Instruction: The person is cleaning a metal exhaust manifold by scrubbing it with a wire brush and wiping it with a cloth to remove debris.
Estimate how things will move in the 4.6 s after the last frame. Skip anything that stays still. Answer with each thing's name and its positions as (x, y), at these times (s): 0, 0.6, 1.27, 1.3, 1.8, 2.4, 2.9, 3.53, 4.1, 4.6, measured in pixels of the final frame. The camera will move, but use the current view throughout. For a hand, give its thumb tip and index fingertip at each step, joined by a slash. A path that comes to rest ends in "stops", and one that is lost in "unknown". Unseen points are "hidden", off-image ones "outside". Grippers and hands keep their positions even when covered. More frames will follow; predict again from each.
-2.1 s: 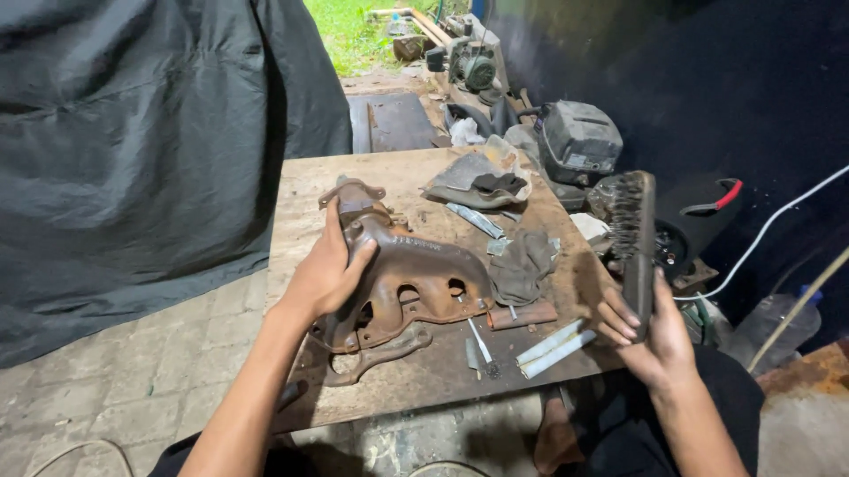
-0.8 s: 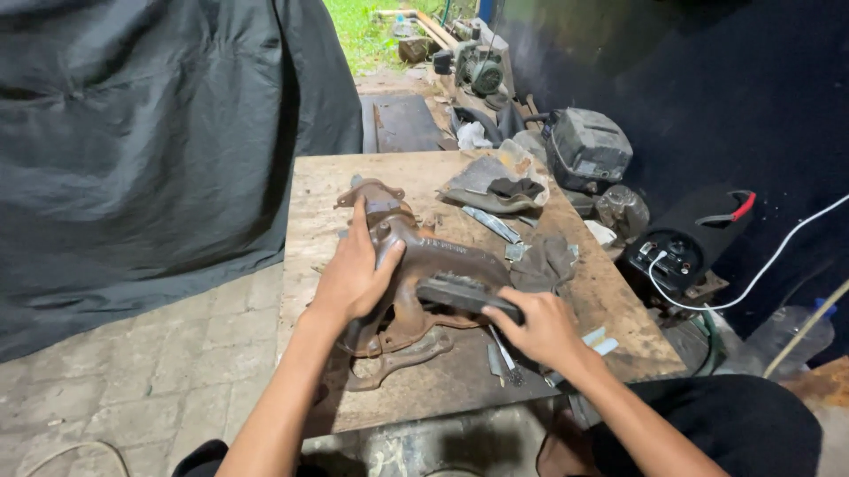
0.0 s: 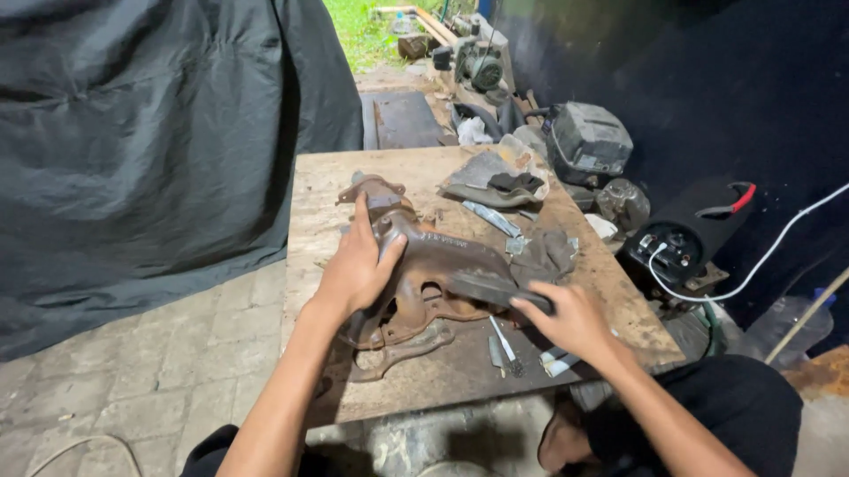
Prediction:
black wire brush: (497, 291) (468, 287) (514, 295) (516, 296) (511, 296) (496, 284) (462, 283) (502, 281) stops
left hand: (399, 234)/(361, 195) (399, 236)/(361, 194) (411, 254)/(363, 192) (410, 254)/(362, 192) (412, 249)/(360, 186) stops
right hand: (517, 307)/(529, 290) (487, 302)/(497, 298) (529, 312)/(538, 306) (537, 314)/(546, 306) (531, 313)/(536, 311) (514, 297)/(521, 299) (479, 302)/(490, 288) (519, 300)/(526, 288) (533, 291)/(542, 287) (527, 290)/(536, 281)

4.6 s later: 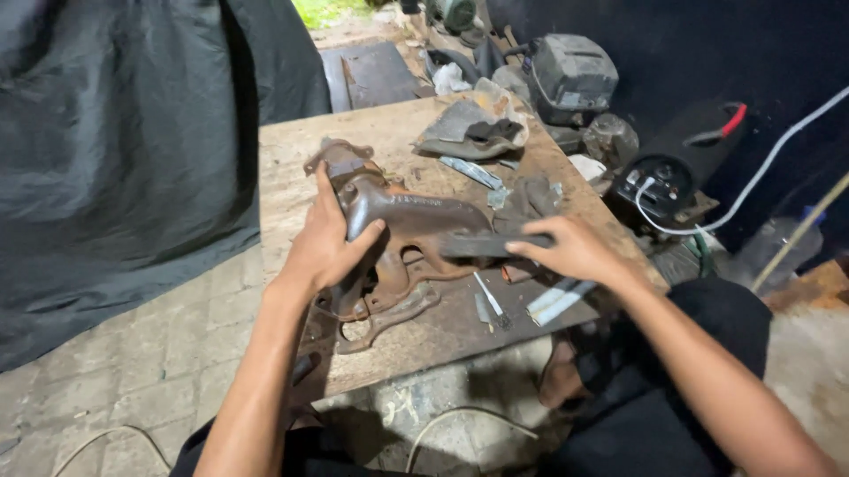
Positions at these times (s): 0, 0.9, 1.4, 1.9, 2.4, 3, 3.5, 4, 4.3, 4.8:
black wire brush: (492, 245) (501, 246) (488, 242) (496, 249) (496, 253) (466, 247) (472, 245) (459, 249) (503, 258) (496, 262)
right hand: (510, 252)/(520, 242) (518, 249)/(525, 251) (509, 248)/(516, 251) (511, 258)/(525, 256) (516, 264)/(534, 259) (484, 257)/(499, 248) (489, 257)/(504, 254) (475, 261)/(488, 256) (520, 273)/(534, 271) (514, 274)/(531, 276)

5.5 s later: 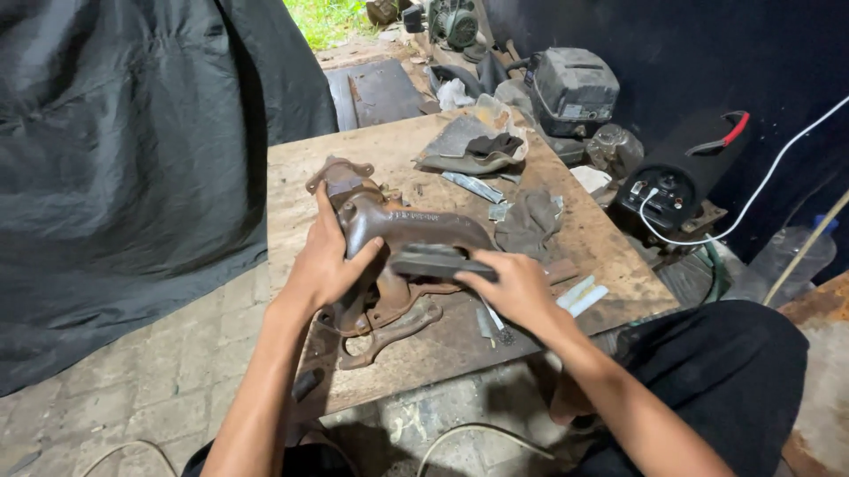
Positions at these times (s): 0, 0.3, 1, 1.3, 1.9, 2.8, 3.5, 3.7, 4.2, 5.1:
black wire brush: (443, 265) (486, 266) (438, 261) (478, 257) (438, 255) (447, 258) (545, 214) (526, 223) (457, 243) (348, 151)
small grey-brown rag: (527, 223) (527, 223) (527, 223) (527, 223) (527, 223) (527, 223) (527, 223) (527, 223) (527, 223) (504, 235)
left hand: (380, 237)/(323, 181) (380, 235)/(322, 180) (379, 233)/(320, 179) (378, 232)/(320, 177) (379, 233)/(322, 177) (379, 235)/(323, 181) (388, 219)/(350, 160) (457, 269)/(445, 262) (486, 284)/(474, 301) (369, 194)/(350, 193)
right hand: (464, 276)/(477, 276) (502, 281)/(517, 288) (457, 271)/(471, 260) (490, 263)/(503, 255) (455, 261)/(461, 256) (465, 261)/(471, 256) (561, 232)/(558, 223) (531, 264)/(531, 237) (461, 333)/(464, 282) (492, 217)/(498, 203)

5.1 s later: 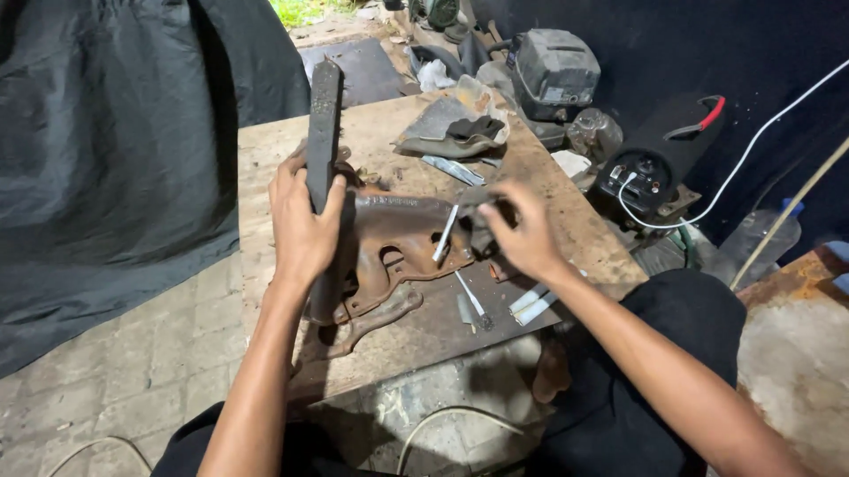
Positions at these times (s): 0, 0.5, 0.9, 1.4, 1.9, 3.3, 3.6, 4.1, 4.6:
black wire brush: (322, 135) (325, 131) (390, 150) (472, 182) (450, 172) (294, 106) (270, 117) (295, 136) (298, 138)
small grey-brown rag: (484, 223) (541, 195) (529, 202) (514, 209) (543, 193) (507, 238) (465, 239) (436, 243) (428, 245)
small white-handled brush: (446, 233) (523, 207) (508, 208) (486, 218) (483, 205) hidden hidden hidden hidden
left hand: (345, 181)/(326, 179) (349, 180)/(329, 181) (395, 202)/(371, 194) (488, 237)/(472, 238) (473, 223)/(467, 230) (337, 153)/(345, 176) (297, 166)/(290, 195) (315, 179)/(308, 200) (315, 184)/(308, 200)
right hand: (474, 205)/(480, 190) (561, 157)/(551, 158) (573, 174)/(567, 166) (542, 193)/(517, 189) (595, 173)/(571, 170) (509, 214)/(527, 202) (453, 257)/(450, 246) (437, 266)/(411, 259) (438, 270)/(407, 258)

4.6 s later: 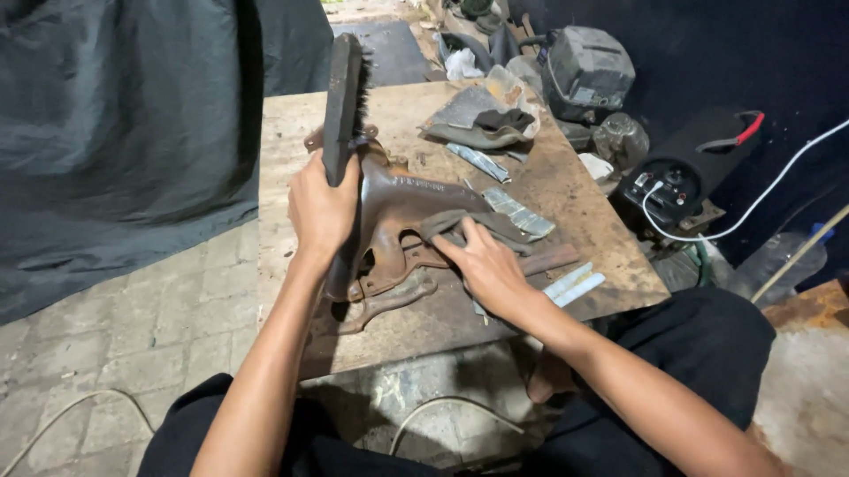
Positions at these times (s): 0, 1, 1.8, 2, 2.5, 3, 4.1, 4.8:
black wire brush: (344, 109) (349, 108) (349, 109) (348, 109) (355, 108) (356, 109) (359, 113) (362, 113)
small grey-brown rag: (468, 227) (468, 229) (478, 233) (462, 228) (491, 232) (487, 234) (451, 229) (495, 237)
right hand: (465, 256)/(435, 241) (464, 253)/(436, 241) (481, 258)/(451, 243) (469, 254)/(437, 242) (503, 254)/(476, 242) (499, 255)/(476, 243) (462, 260)/(441, 245) (503, 267)/(488, 252)

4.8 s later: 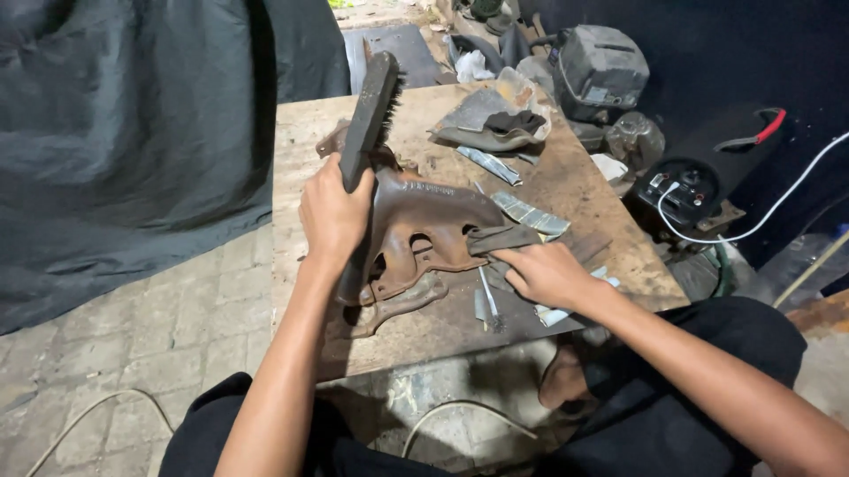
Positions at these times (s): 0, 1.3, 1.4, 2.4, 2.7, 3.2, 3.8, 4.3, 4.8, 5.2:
black wire brush: (370, 119) (390, 148) (407, 153) (511, 245) (450, 240) (452, 240) (486, 244) (495, 250) (498, 252) (508, 250)
small grey-brown rag: (504, 241) (534, 226) (534, 235) (537, 219) stops
left hand: (368, 172)/(354, 180) (402, 197)/(370, 202) (428, 199)/(398, 198) (353, 199)/(328, 177) (410, 202)/(337, 141) stops
right hand: (513, 272)/(497, 256) (531, 245)/(529, 217) (521, 235)/(519, 205) (532, 251)/(541, 252) (472, 249)/(486, 248) (473, 249)/(490, 249) (501, 259)/(518, 253) (513, 265)/(534, 274) (513, 268)/(531, 270) (527, 266)/(543, 267)

